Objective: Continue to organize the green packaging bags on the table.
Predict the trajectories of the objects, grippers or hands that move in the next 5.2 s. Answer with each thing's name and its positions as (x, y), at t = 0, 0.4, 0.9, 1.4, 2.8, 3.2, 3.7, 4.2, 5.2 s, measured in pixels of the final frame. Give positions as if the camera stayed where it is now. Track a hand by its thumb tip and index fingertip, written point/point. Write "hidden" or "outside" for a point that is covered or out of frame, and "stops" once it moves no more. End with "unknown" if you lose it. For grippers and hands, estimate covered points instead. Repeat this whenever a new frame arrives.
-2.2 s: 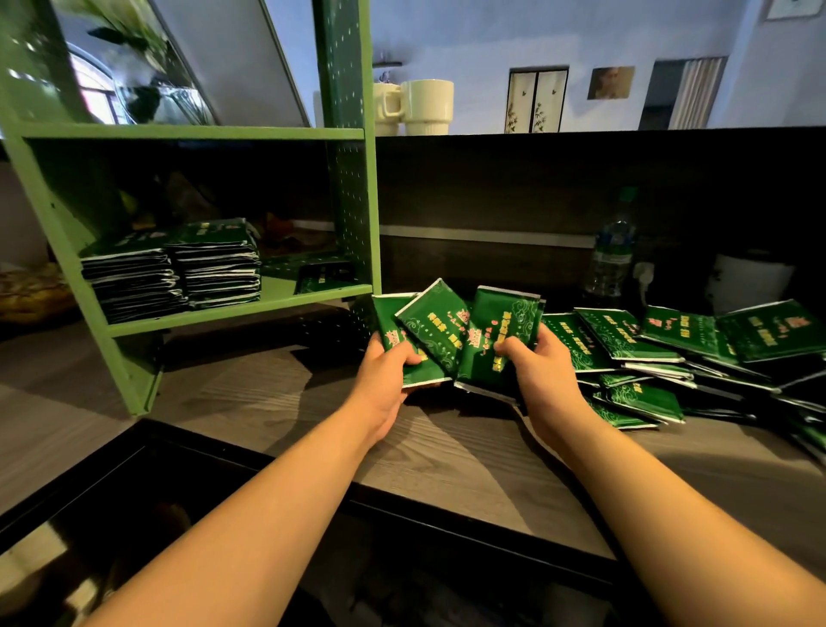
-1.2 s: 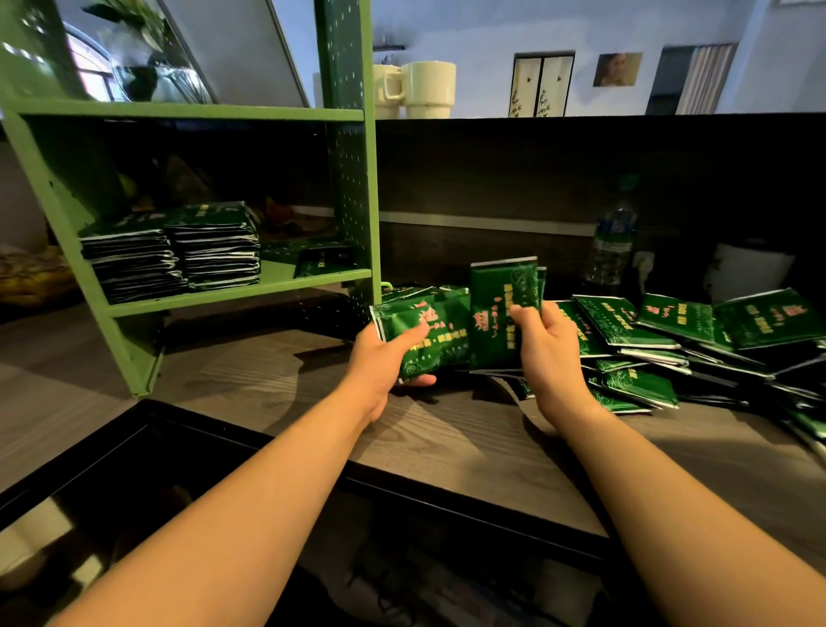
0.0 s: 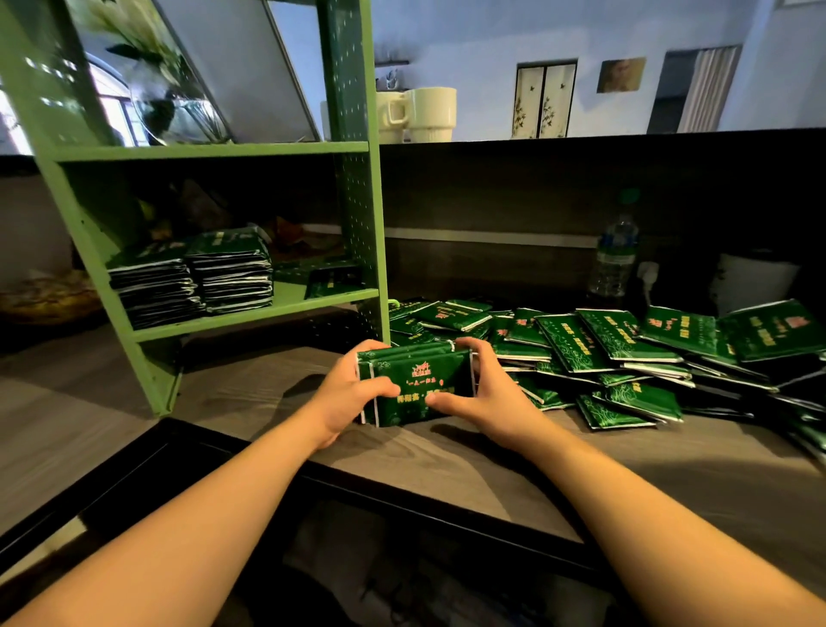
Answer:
stack of green packaging bags: (417, 383) (417, 383) (369, 359) (367, 359) (374, 366) (380, 365) (372, 363) (364, 357) (375, 364)
green packaging bag: hidden hidden hidden hidden (444, 349) (390, 364) hidden hidden hidden
left hand: (399, 392)/(398, 360) (407, 397)/(405, 370) (359, 362)/(349, 350) (358, 365)/(351, 350) (356, 371)/(364, 354) (380, 382)/(365, 354) (359, 372)/(353, 348) (352, 368)/(345, 345) (374, 368)/(358, 344)
right hand: (429, 403)/(451, 348) (427, 398)/(446, 340) (428, 315)/(450, 292) (424, 335)/(441, 311) (449, 331)/(443, 331) (411, 370)/(423, 351) (428, 343)/(441, 326) (449, 336)/(487, 325) (408, 363)/(403, 334)

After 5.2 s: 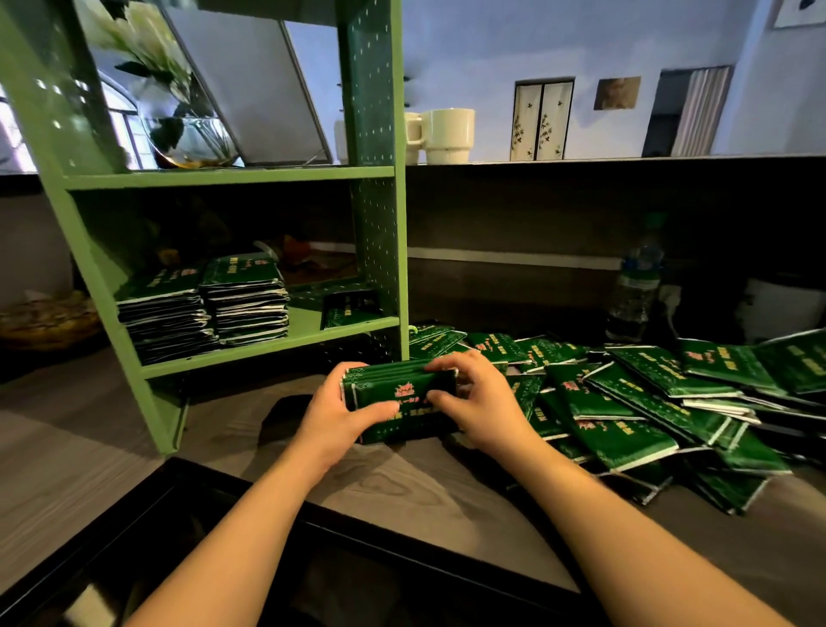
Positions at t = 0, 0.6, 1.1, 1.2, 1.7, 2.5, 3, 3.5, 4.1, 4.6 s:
stack of green packaging bags: (398, 398) (384, 394) (379, 393) (377, 392) (383, 394) (392, 397) (396, 387) (393, 387) (399, 403) (384, 396)
green packaging bag: hidden (471, 392) (462, 394) (462, 393) (471, 344) hidden hidden hidden hidden hidden
green packaging bag: hidden hidden hidden hidden (482, 417) (482, 417) (475, 406) (486, 356) hidden hidden
left hand: (396, 403)/(378, 376) (369, 400)/(362, 375) (365, 397)/(356, 373) (365, 396)/(354, 372) (369, 396)/(366, 373) (389, 410)/(366, 371) (393, 407)/(360, 362) (392, 403)/(362, 366) (394, 428)/(377, 376) (380, 408)/(344, 372)
right hand: (432, 397)/(427, 366) (468, 377)/(484, 356) (445, 427)/(464, 388) (448, 418)/(467, 393) (504, 332)/(497, 329) (460, 375)/(471, 366) (455, 436)/(468, 395) (506, 340)/(500, 350) (424, 408)/(446, 355) (467, 364)/(465, 341)

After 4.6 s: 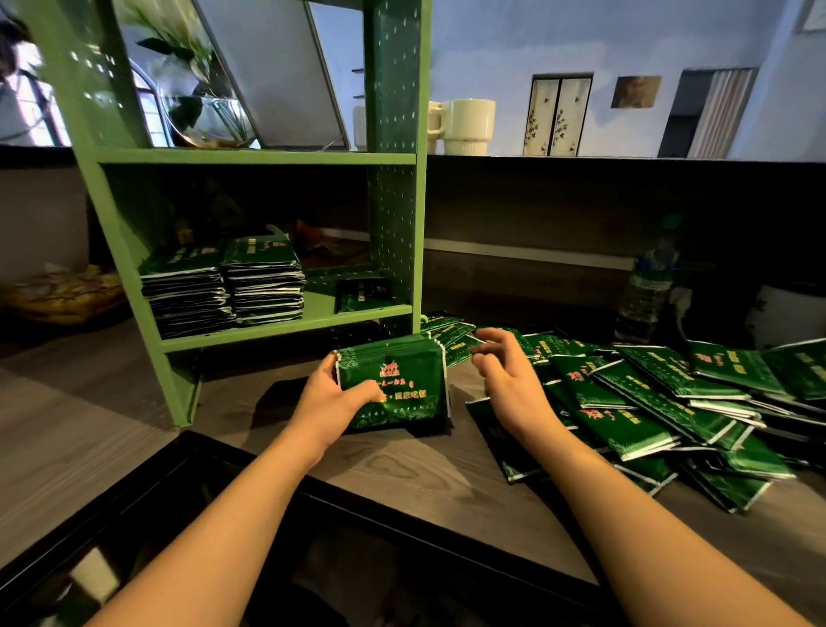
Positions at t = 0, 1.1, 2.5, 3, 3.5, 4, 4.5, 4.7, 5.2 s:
stack of green packaging bags: (394, 383) (361, 383) (389, 387) (382, 390) (390, 383) (385, 388) stops
green packaging bag: hidden (449, 344) (480, 331) (450, 351) (407, 398) hidden hidden hidden hidden
green packaging bag: hidden hidden hidden hidden hidden (468, 390) (466, 384) (469, 386) (480, 361)
left hand: (390, 394)/(355, 357) (353, 395)/(307, 347) (391, 394)/(349, 350) (385, 391)/(345, 351) (401, 395)/(347, 351) (382, 403)/(354, 362) (382, 405)/(351, 361) (389, 408)/(358, 364) (378, 406)/(360, 368)
right hand: (477, 355)/(475, 333) (432, 367)/(439, 347) (496, 323)/(500, 332) (466, 365)/(465, 346) (430, 398)/(432, 378) (463, 361)/(478, 350) (460, 391)/(492, 379) (455, 400)/(490, 362) (484, 354)/(495, 348)

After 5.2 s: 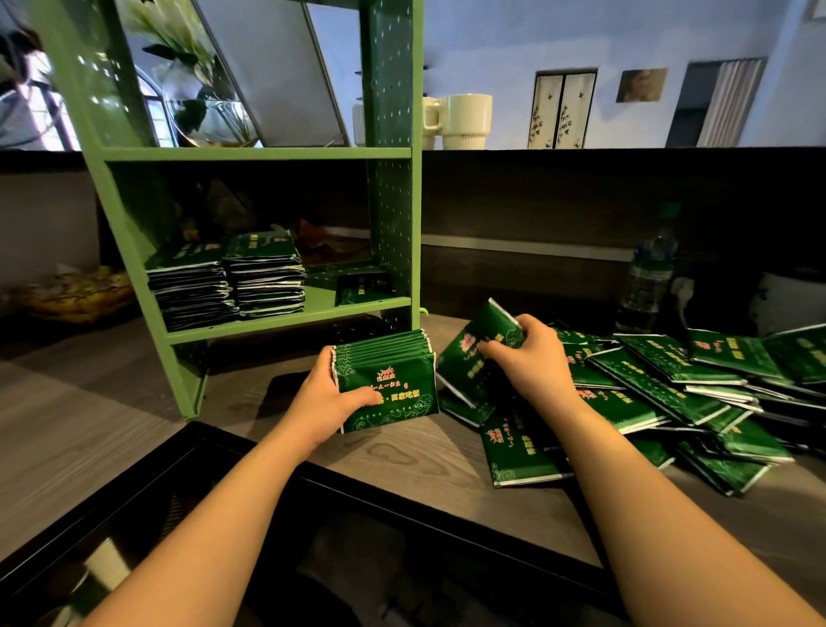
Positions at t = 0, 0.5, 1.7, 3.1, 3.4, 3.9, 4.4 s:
stack of green packaging bags: (386, 379) (379, 373) (387, 381) (394, 384) (394, 385) (387, 376) (402, 387)
green packaging bag: (479, 350) (415, 382) hidden hidden hidden hidden hidden
green packaging bag: (462, 407) hidden (469, 397) (401, 398) hidden hidden hidden
green packaging bag: (521, 449) (521, 449) (521, 449) (521, 449) (515, 450) (451, 395) hidden
left hand: (379, 396)/(361, 359) (397, 378)/(353, 346) (386, 400)/(349, 348) (393, 399)/(363, 353) (392, 398)/(362, 354) (406, 394)/(366, 351) (399, 425)/(378, 360)
right hand: (483, 344)/(493, 337) (441, 381)/(447, 369) (453, 400)/(499, 373) (479, 412)/(477, 382) (483, 430)/(488, 402) (456, 363)/(462, 358) (415, 423)/(440, 340)

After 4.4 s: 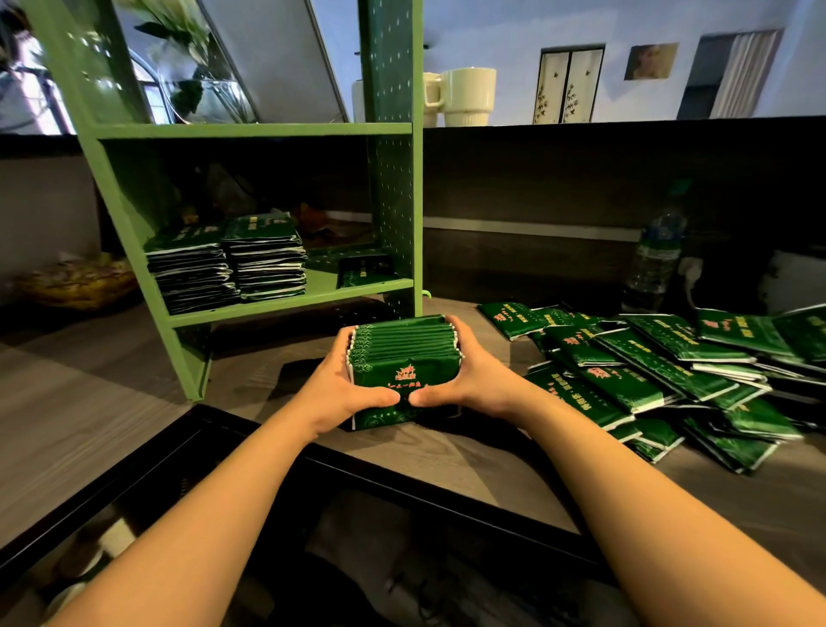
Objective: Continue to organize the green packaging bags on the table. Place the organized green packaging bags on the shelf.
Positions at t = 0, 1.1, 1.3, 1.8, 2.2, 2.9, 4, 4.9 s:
stack of green packaging bags: (404, 368) (412, 364) (413, 362) (381, 324) (346, 264) (338, 231) (328, 243) (331, 246)
left hand: (402, 406)/(380, 342) (426, 354)/(399, 316) (425, 349)/(399, 318) (390, 284)/(374, 290) (347, 235)/(354, 253) (292, 251)/(270, 209) (276, 254)/(263, 210) (394, 302)/(388, 260)
right hand: (417, 404)/(442, 321) (414, 392)/(429, 331) (406, 404)/(417, 338) (380, 353)/(397, 302) (334, 289)/(354, 265) (320, 218)/(367, 233) (309, 201)/(351, 226) (419, 266)/(434, 235)

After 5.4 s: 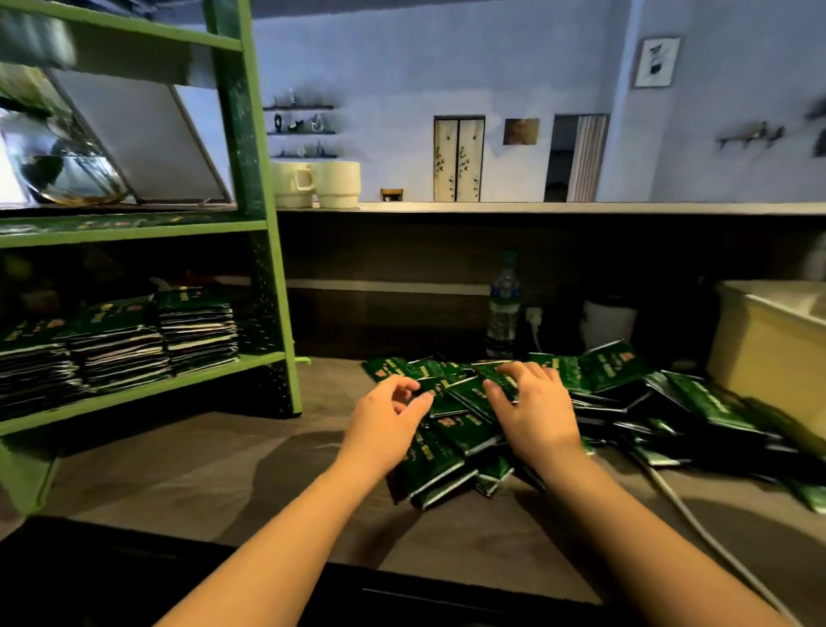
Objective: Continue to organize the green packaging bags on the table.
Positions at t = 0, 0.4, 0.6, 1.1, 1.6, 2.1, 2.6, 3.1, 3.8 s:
green packaging bag: hidden hidden (424, 403) (436, 399) (514, 479) (493, 471) (477, 457) (492, 471) (464, 485)
green packaging bag: (498, 379) (498, 379) (502, 378) (539, 399) (562, 408) (597, 430) (525, 505) (503, 484) hidden
left hand: (426, 392)/(418, 387) (452, 397)/(417, 393) (450, 403)/(416, 400) (419, 389)/(415, 391) (489, 470)/(492, 450) (473, 459)/(474, 450) (489, 457)/(485, 449) (490, 480)/(484, 452) (458, 488)/(454, 462)
right hand: (487, 380)/(501, 366) (500, 400)/(517, 380) (510, 395)/(515, 384) (586, 396)/(588, 394) (599, 415)/(604, 404) (650, 407)/(631, 405) (532, 468)/(524, 438) (538, 481)/(541, 442) (541, 439)/(559, 427)

